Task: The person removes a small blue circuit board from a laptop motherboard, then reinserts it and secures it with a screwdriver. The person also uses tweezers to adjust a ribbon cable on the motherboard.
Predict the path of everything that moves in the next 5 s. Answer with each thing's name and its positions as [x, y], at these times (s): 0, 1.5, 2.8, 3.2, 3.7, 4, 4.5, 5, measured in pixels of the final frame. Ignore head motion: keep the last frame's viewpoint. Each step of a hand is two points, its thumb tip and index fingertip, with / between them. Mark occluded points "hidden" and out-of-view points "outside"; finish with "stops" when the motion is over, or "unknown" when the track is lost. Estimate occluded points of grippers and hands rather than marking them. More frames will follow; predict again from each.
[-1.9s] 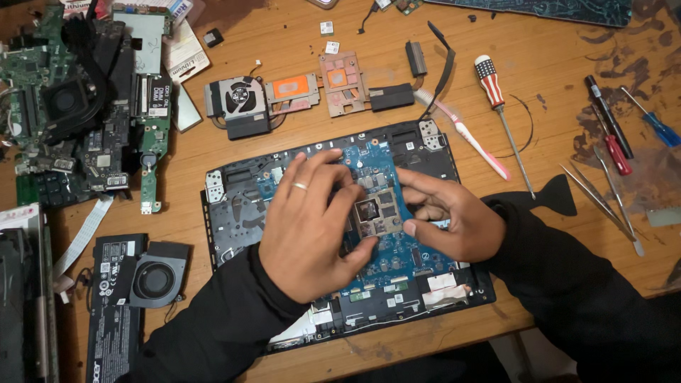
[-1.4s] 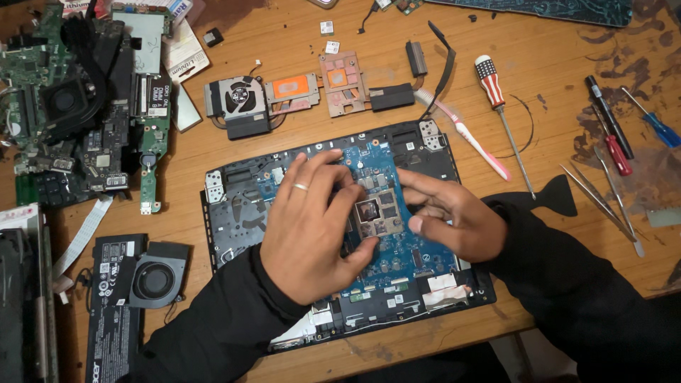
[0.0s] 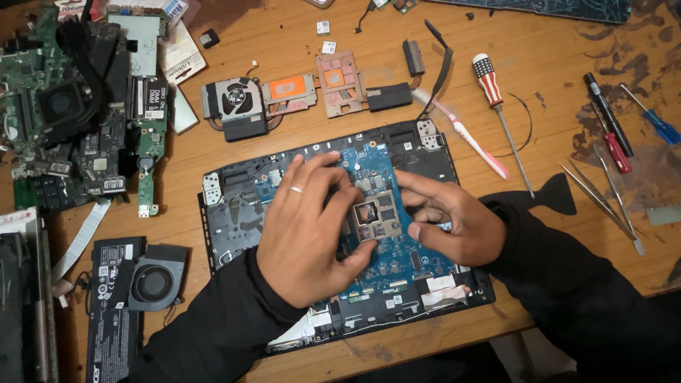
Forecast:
blue laptop motherboard: [347, 231] [348, 237] [358, 244] [357, 243] [349, 233] [348, 232] stops
left hand: [369, 247]/[356, 196] [379, 245]/[359, 190] [374, 244]/[350, 188] [374, 240]/[350, 184] [366, 223]/[332, 162] [364, 223]/[333, 162] [364, 222]/[331, 159] [366, 219]/[333, 153]
right hand: [414, 231]/[385, 172] [410, 240]/[387, 195] [411, 231]/[404, 229] [413, 231]/[400, 226] [411, 236]/[383, 200] [406, 236]/[382, 196] [399, 241]/[386, 195] [392, 243]/[384, 220]

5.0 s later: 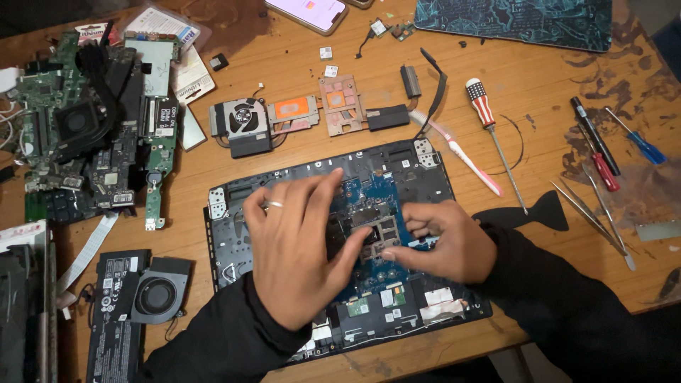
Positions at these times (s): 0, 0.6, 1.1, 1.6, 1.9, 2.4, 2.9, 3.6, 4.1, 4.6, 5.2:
blue laptop motherboard: [345, 245] [349, 228] [348, 233] [345, 234] [344, 235] [344, 236] [343, 235] [339, 233] [339, 232] [342, 224] [345, 221]
left hand: [366, 234]/[335, 172] [360, 240]/[314, 149] [360, 244]/[325, 154] [363, 252]/[328, 160] [360, 249]/[328, 159] [362, 250]/[326, 162] [362, 246]/[327, 161] [369, 241]/[380, 202] [370, 239]/[378, 203] [324, 213]/[329, 161] [252, 250]/[220, 196]
right hand: [391, 259]/[382, 237] [399, 233]/[387, 214] [398, 240]/[388, 223] [394, 244]/[383, 226] [396, 245]/[384, 227] [402, 227]/[393, 234] [399, 221]/[398, 236] [406, 229]/[391, 219] [400, 235]/[384, 222] [401, 214]/[385, 212] [409, 200]/[392, 200]

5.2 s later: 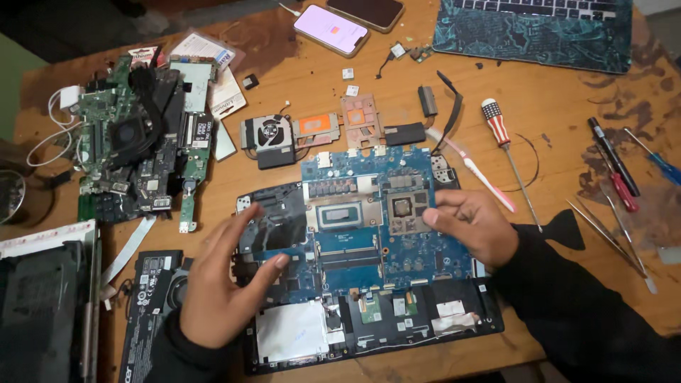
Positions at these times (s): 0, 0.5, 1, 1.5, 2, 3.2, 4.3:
blue laptop motherboard: [367, 234] [383, 218] [386, 196] [382, 196] [351, 243] [351, 250] [339, 257]
left hand: [279, 259]/[252, 207] [255, 249]/[262, 232] [196, 237]/[196, 218] [261, 320]/[253, 314] outside/[251, 374] [246, 348]/[231, 333] [247, 347]/[241, 345]
right hand: [431, 216]/[414, 215] [467, 203]/[430, 194] [460, 209]/[443, 172] [456, 209]/[439, 174] [426, 244]/[412, 215] [419, 247]/[405, 219] [403, 251]/[399, 234]

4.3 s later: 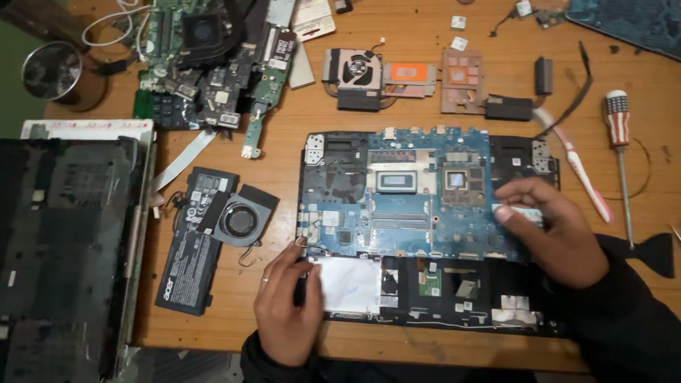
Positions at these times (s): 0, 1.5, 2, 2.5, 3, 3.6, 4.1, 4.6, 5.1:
left hand: [314, 270]/[308, 266] [320, 257]/[307, 243] [319, 285]/[320, 276] [391, 277]/[377, 274] [432, 297]/[420, 277] [442, 296]/[420, 269] [450, 289]/[426, 256] [447, 286]/[432, 265] [452, 286]/[447, 251]
right hand: [497, 214]/[493, 195] [496, 231]/[494, 185] [486, 224]/[488, 188] [489, 218]/[489, 185] [490, 217]/[492, 186] [515, 215]/[499, 183] [526, 208]/[504, 174] stops

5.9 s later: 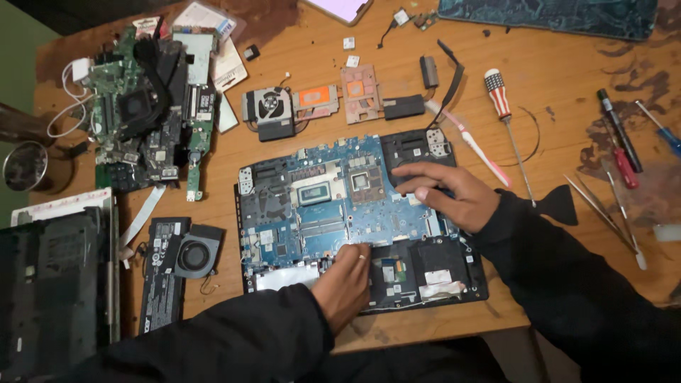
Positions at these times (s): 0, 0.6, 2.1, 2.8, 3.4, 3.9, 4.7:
left hand: [349, 286]/[336, 268] [347, 289]/[337, 271] [359, 289]/[367, 249] [364, 282]/[357, 259] [346, 299]/[354, 265] [362, 276]/[358, 267] [376, 254]/[370, 230]
right hand: [416, 194]/[397, 175] [415, 195]/[397, 173] [412, 204]/[395, 178] [412, 204]/[394, 176] [442, 181]/[428, 165] [441, 225]/[437, 209] [455, 222]/[453, 207]

